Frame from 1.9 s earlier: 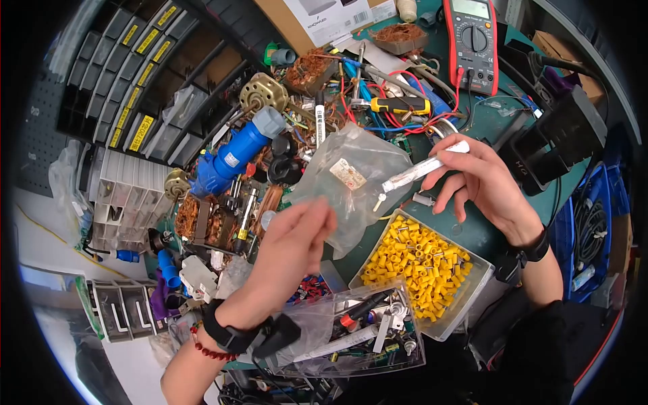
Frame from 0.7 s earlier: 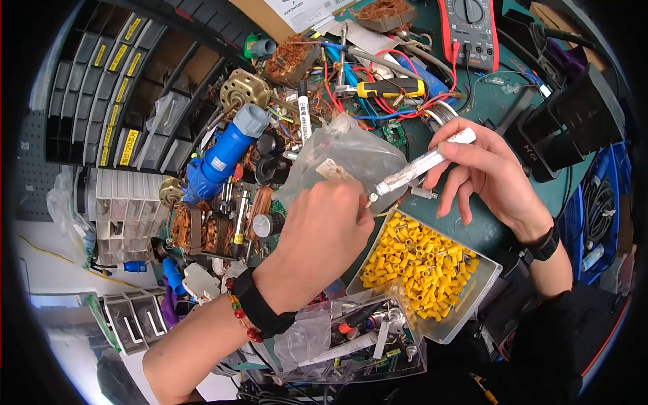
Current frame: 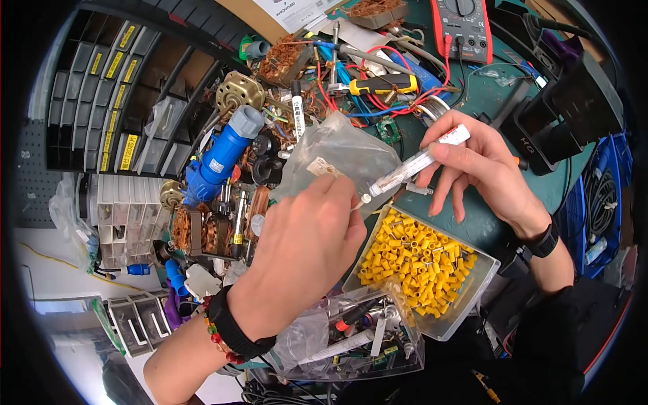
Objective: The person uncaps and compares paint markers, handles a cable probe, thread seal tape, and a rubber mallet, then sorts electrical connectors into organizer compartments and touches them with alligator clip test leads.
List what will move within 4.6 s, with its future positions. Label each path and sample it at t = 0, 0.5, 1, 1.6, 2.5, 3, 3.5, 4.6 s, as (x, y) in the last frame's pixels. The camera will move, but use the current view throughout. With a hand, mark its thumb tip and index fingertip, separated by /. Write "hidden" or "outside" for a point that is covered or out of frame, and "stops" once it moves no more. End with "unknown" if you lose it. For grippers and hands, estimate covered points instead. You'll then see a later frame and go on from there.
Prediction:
stained white paint marker: (417, 162) (416, 167) (413, 172) (413, 175) (428, 151) (427, 154) (426, 158) (428, 149)
white marker cap: hidden hidden hidden hidden (251, 232) (267, 225) (270, 193) (333, 169)
left hand: (349, 216)/(342, 208) (351, 216)/(347, 206) (343, 219)/(341, 207) (336, 220)/(335, 208) (266, 154)/(308, 141) (252, 161)/(306, 164) (259, 175)/(275, 135) (307, 146)/(316, 124)
right hand: (440, 142)/(430, 146) (437, 150)/(429, 151) (436, 159)/(426, 157) (438, 163)/(425, 161) (476, 121)/(446, 127) unknown

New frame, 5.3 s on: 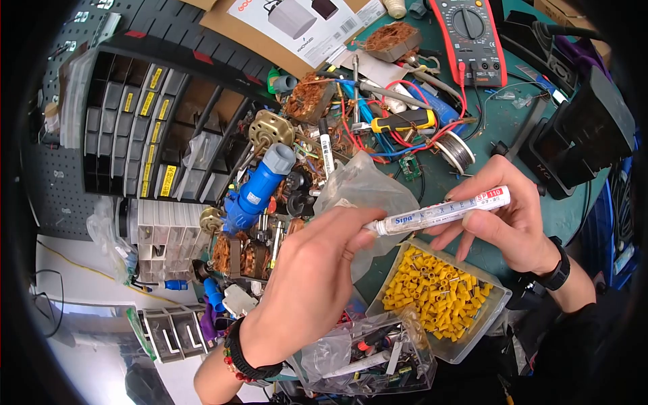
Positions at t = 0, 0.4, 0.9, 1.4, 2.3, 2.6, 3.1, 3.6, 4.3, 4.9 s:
stained white paint marker: (441, 213) (425, 220) (400, 328) outside outside outside outside outside outside outside
white marker cap: (373, 227) (350, 238) (329, 339) outside outside outside outside outside outside outside
left hand: (354, 240)/(377, 213) (342, 247)/(363, 204) (313, 337)/(323, 322) outside outside outside outside outside outside outside
right hand: (471, 214)/(458, 192) (455, 221)/(442, 202) (436, 325)/(445, 319) outside outside outside outside outside outside outside

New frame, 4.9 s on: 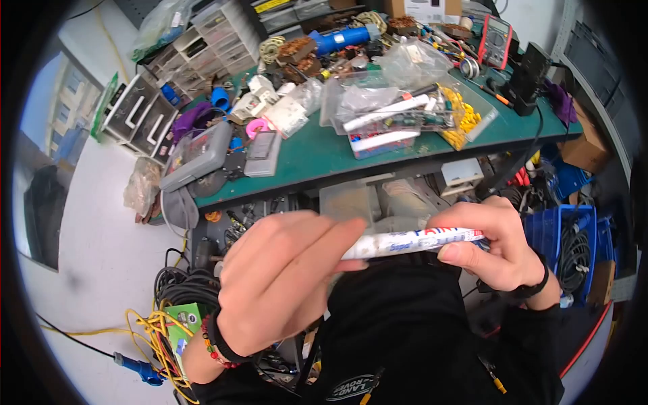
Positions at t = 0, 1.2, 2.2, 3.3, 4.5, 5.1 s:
stained white paint marker: (415, 241) (427, 193) (423, 200) (401, 216) (415, 231) (414, 228)
white marker cap: (356, 249) (374, 168) (369, 178) (335, 208) (333, 231) (333, 225)
left hand: (341, 252)/(348, 216) (203, 257)/(236, 251) (332, 387)/(341, 392) (325, 219)/(324, 193) (295, 201)/(313, 237) (294, 202)/(310, 233)
right hand: (442, 256)/(430, 235) (462, 223)/(448, 219) (455, 229)/(445, 224) (436, 234)/(435, 211) (451, 250)/(465, 214) (446, 248)/(464, 214)

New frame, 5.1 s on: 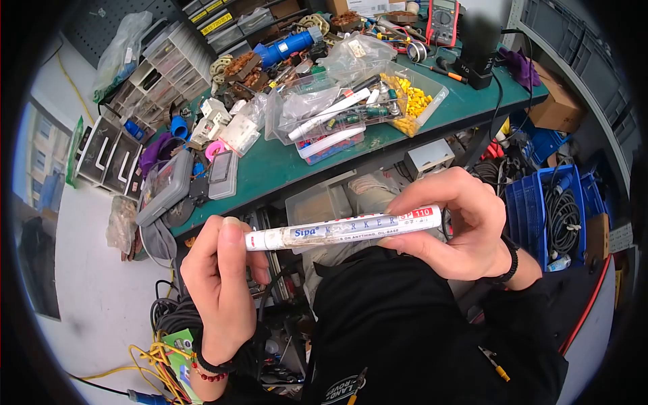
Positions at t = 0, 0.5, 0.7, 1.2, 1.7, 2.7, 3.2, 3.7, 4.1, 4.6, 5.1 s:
stained white paint marker: (346, 230) (342, 236) (338, 242) (341, 244) (336, 242) (341, 249) (342, 248) (341, 249) (343, 254) stops
white marker cap: (263, 240) (261, 253) (260, 260) (265, 261) (257, 259) (254, 264) (254, 263) (252, 263) (250, 265) stops
left hand: (226, 223)/(252, 248) (224, 226)/(254, 267) (224, 227)/(255, 282) (225, 234)/(248, 287) (223, 233)/(250, 283) (208, 227)/(246, 300) unknown
right hand: (389, 244)/(398, 207) (386, 245)/(392, 207) (384, 247)/(394, 212) (388, 253)/(397, 216) (404, 243)/(403, 206) (397, 255)/(400, 211) (397, 258)/(397, 211) stops

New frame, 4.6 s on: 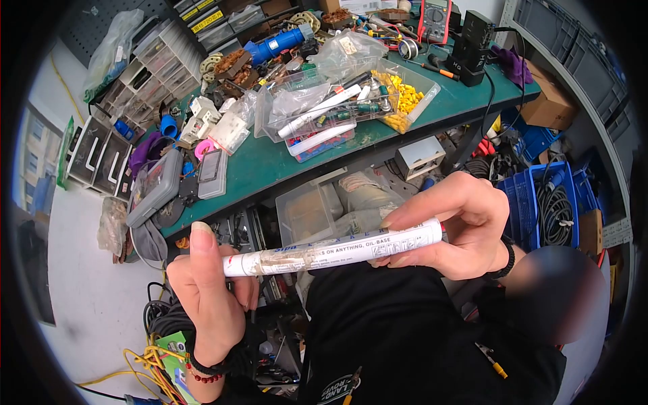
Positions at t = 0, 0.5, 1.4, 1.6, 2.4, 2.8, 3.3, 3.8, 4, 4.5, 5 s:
stained white paint marker: (336, 252) (334, 253) (331, 255) (326, 255) (321, 253) (323, 247) (328, 249) (330, 261) (333, 259) (376, 220) (417, 210)
white marker cap: (240, 265) (237, 268) (243, 273) (244, 272) (246, 271) (250, 261) (251, 272) (253, 289) (256, 287) (321, 242) (373, 222)
left hand: (189, 226)/(240, 302) (186, 226)/(241, 302) (200, 224)/(243, 301) (200, 228)/(235, 297) (199, 237)/(239, 294) (207, 241)/(237, 273) (204, 243)/(242, 291) (198, 242)/(246, 307) (206, 240)/(248, 304) (270, 160)/(267, 159) (308, 120)/(299, 106)
right hand: (392, 257)/(390, 216) (393, 259)/(392, 217) (392, 261)/(391, 218) (392, 258)/(395, 214) (390, 252)/(391, 221) (392, 241)/(388, 227) (390, 246)/(391, 207) (394, 240)/(396, 215) (389, 239)/(392, 221) (416, 204)/(411, 192) (455, 201)/(450, 195)

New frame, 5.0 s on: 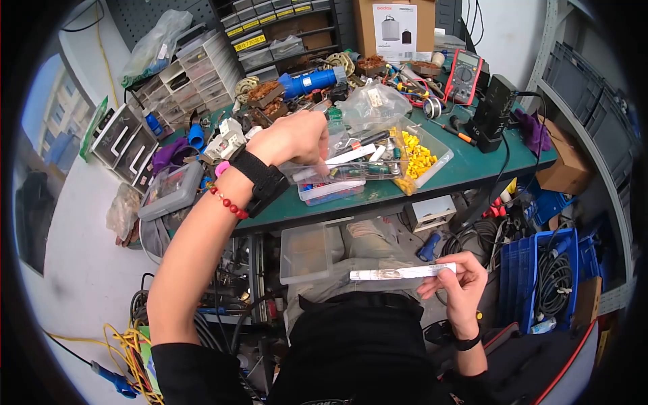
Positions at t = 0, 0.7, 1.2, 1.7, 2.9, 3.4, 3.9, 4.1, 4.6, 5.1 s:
stained white paint marker: (403, 272) (398, 294) (318, 312) (311, 293) (308, 293) (306, 299) (310, 294) (308, 293) stops
white marker cap: (360, 275) (363, 308) (283, 332) (287, 315) (274, 311) (276, 315) (281, 310) (279, 308) (279, 300) (280, 300)
cleaner white paint marker: (342, 159) (344, 139) (288, 278) (287, 265) (294, 268) (294, 274) (296, 272) stops
left hand: (322, 170)/(316, 155) (319, 170)/(313, 150) (250, 284)/(267, 284) (259, 257)/(278, 268) (262, 264)/(274, 269) (257, 261)/(271, 280) (263, 263)/(277, 274) (265, 271)/(276, 274) (266, 271)/(275, 271) (268, 275)/(274, 267)
right hand: (440, 269)/(437, 263) (439, 274)/(429, 274) (352, 287)/(349, 277) (330, 259)/(332, 239) (337, 259)/(334, 248) (336, 264)/(334, 255) (337, 262)/(334, 255) (334, 266)/(332, 256) (333, 270)/(332, 252) (335, 272)/(333, 252)

